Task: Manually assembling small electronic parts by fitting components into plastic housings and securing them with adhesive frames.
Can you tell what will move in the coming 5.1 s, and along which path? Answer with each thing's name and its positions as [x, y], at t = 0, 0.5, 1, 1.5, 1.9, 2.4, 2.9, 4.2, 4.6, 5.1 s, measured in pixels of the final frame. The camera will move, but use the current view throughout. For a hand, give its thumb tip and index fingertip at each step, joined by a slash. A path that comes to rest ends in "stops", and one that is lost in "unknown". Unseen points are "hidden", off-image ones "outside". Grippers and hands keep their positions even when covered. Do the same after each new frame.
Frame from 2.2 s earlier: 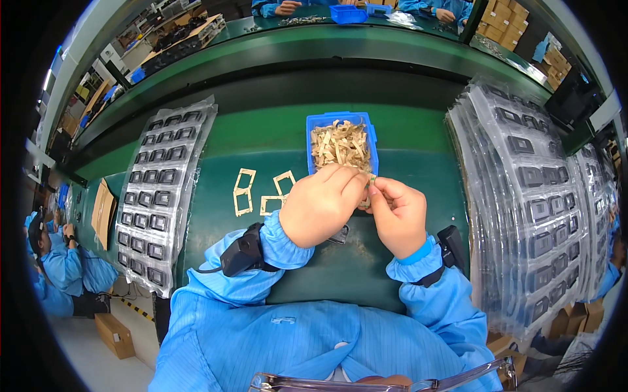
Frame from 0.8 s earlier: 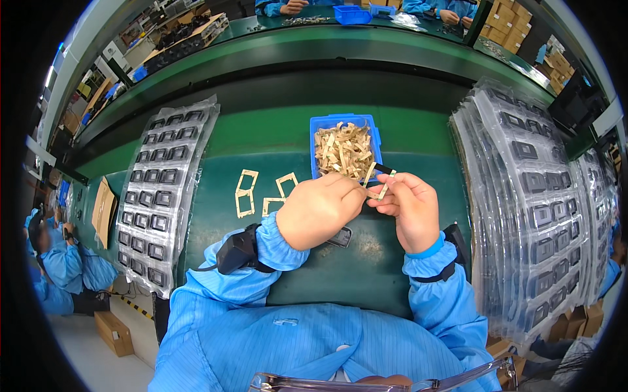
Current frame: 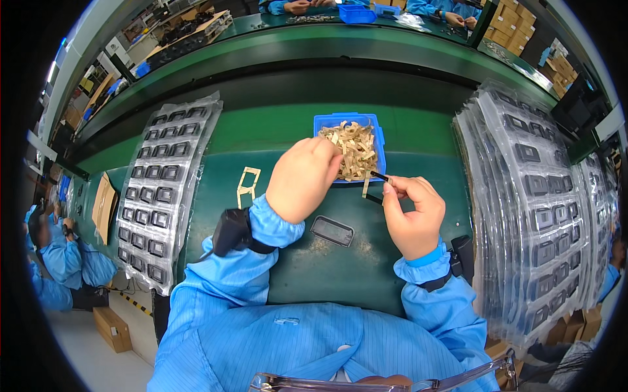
black plastic housing: [333, 230] [333, 230] [333, 230] [333, 230] [342, 257] [336, 251] [345, 253] stops
tan-backed adhesive frame: [376, 187] [370, 183] [350, 229] [382, 196] [368, 240] [355, 251] stops
left hand: [335, 160]/[332, 155] [353, 184]/[359, 177] [326, 228]/[338, 224] [346, 244]/[346, 219] [329, 278]/[340, 269] [340, 268]/[343, 237] [338, 266]/[344, 244] [337, 266]/[345, 244] [337, 267]/[345, 246] [335, 266]/[343, 257]
right hand: [387, 189]/[388, 183] [376, 194]/[373, 179] [367, 243]/[360, 225] [387, 213]/[392, 197] [379, 250]/[381, 233] [368, 261]/[367, 244] [368, 265]/[367, 246] [364, 265]/[366, 246] [365, 268]/[365, 246] [366, 261]/[366, 240]

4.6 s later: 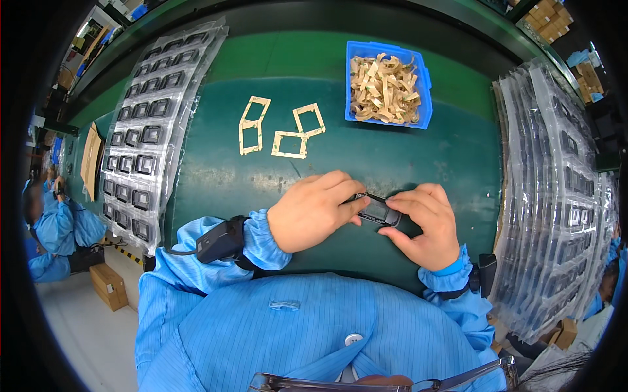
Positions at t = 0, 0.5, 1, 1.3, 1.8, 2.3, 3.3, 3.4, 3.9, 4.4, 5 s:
black plastic housing: [375, 210] [377, 208] [377, 205] [375, 208] [375, 208] [381, 202] [423, 134] [425, 130] [422, 123] [438, 126] [446, 147]
tan-backed adhesive frame: [374, 209] [377, 208] [378, 198] [377, 198] [375, 201] [380, 194] [416, 131] [418, 129] [415, 124] [427, 125] [433, 148]
left hand: [355, 224]/[368, 200] [353, 224]/[365, 213] [360, 231]/[365, 218] [361, 233]/[367, 218] [358, 212]/[375, 185] [369, 192]/[377, 178] [414, 127]/[415, 116] [409, 118]/[410, 98] [406, 107]/[406, 103] [378, 76]/[379, 66] [421, 149]/[427, 137]
right hand: [388, 229]/[394, 204] [390, 221]/[395, 197] [393, 206]/[405, 192] [403, 200]/[408, 195] [397, 212]/[393, 201] [382, 201]/[391, 192] [438, 132]/[431, 122] [434, 137]/[431, 125] [411, 155]/[423, 131] [445, 137]/[441, 117] [435, 154]/[437, 142]

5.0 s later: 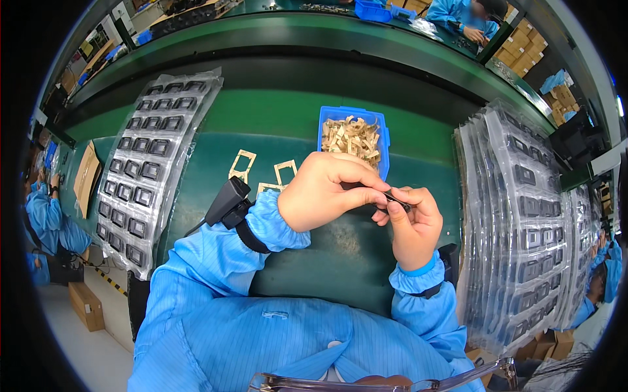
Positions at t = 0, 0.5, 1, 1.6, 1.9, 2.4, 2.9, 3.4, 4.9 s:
black plastic housing: [387, 198] [380, 211] [371, 199] [375, 181] [381, 183] [374, 185] [382, 188] [386, 196] [497, 121]
tan-backed adhesive frame: [387, 197] [380, 211] [371, 199] [376, 181] [381, 182] [375, 183] [380, 186] [386, 195] [497, 121]
left hand: [376, 199]/[381, 189] [375, 206]/[372, 199] [376, 188]/[375, 178] [367, 181]/[367, 172] [373, 201]/[379, 188] [357, 172]/[358, 166] [342, 144]/[355, 128] [373, 201]/[384, 181] [381, 225]/[386, 192]
right hand: [389, 202]/[391, 192] [390, 204]/[386, 194] [383, 194]/[380, 180] [376, 207]/[384, 173] [376, 211]/[386, 184] [374, 214]/[384, 186] [393, 199]/[394, 180] [386, 201]/[393, 193] [512, 122]/[520, 115]

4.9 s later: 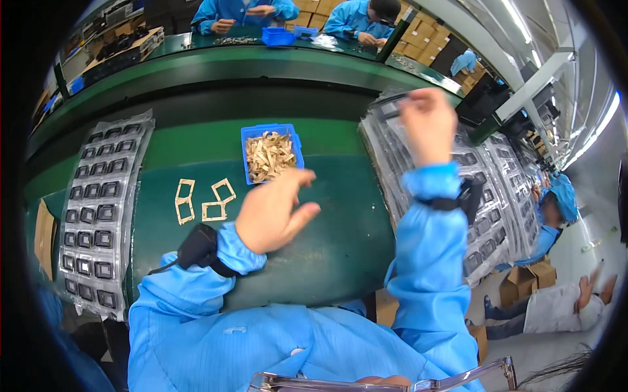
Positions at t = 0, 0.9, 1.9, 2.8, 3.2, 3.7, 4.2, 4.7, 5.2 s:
black plastic housing: hidden [448, 160] [277, 233] stops
tan-backed adhesive frame: [224, 191] [224, 191] [229, 200] [234, 214] [274, 212] [231, 193] stops
tan-backed adhesive frame: [214, 211] [214, 211] hidden hidden hidden [204, 220] [258, 219] [301, 192] [297, 201]
left hand: [312, 209]/[309, 181] [326, 273]/[333, 264] [218, 193]/[218, 187] [225, 203]/[225, 196] [269, 196]/[272, 184] [196, 210]/[197, 198] [247, 222]/[242, 208] [293, 189]/[294, 179] [290, 202]/[291, 189]
right hand: [406, 102]/[412, 95] [454, 158]/[475, 157] [269, 208]/[279, 204] [279, 204]/[282, 205] [278, 209]/[276, 199] [281, 204]/[282, 202] [276, 211]/[272, 205] [302, 192]/[297, 182] [298, 192]/[291, 193]

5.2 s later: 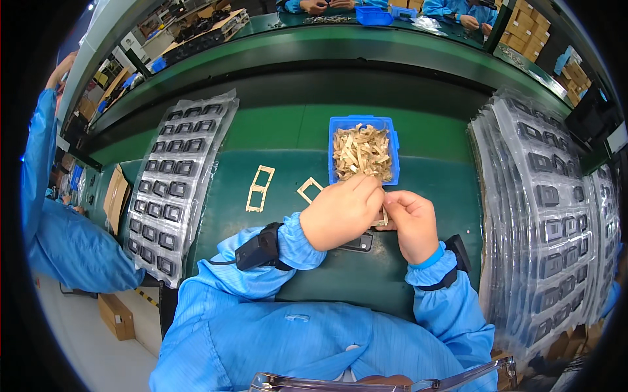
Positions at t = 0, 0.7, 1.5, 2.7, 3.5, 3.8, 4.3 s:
tan-backed adhesive frame: [380, 213] [388, 187] [392, 190] [390, 193] [371, 209] [355, 236] [356, 241]
left hand: [373, 209]/[376, 196] [350, 153]/[349, 143] [384, 199]/[380, 193] [355, 170]/[350, 159] [334, 219]/[348, 208] [335, 248]/[337, 222] [340, 256]/[346, 238]
right hand: [385, 199]/[377, 198] [402, 185]/[393, 186] [397, 197]/[398, 189] [400, 196]/[399, 198] [386, 225]/[388, 212] [370, 244]/[371, 230] [366, 250]/[364, 235]

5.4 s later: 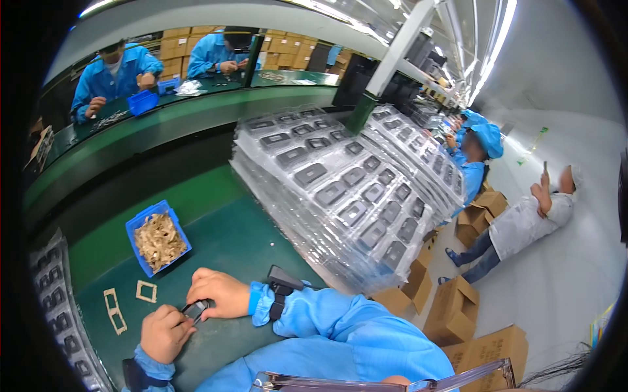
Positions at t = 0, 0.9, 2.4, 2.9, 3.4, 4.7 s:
black plastic housing: [195, 311] [197, 298] [187, 243] [194, 235] [193, 252] [189, 243]
tan-backed adhesive frame: [195, 310] [198, 296] [188, 241] [193, 233] [195, 251] [188, 244]
left hand: [195, 335]/[190, 326] [201, 308]/[192, 293] [174, 243]/[169, 241] [166, 238]/[162, 236] [187, 248]/[184, 230] [173, 250]/[171, 250]
right hand: [208, 322]/[192, 302] [210, 296]/[208, 294] [202, 252]/[199, 242] [203, 249]/[202, 231] [205, 243]/[203, 240] [187, 254]/[184, 245]

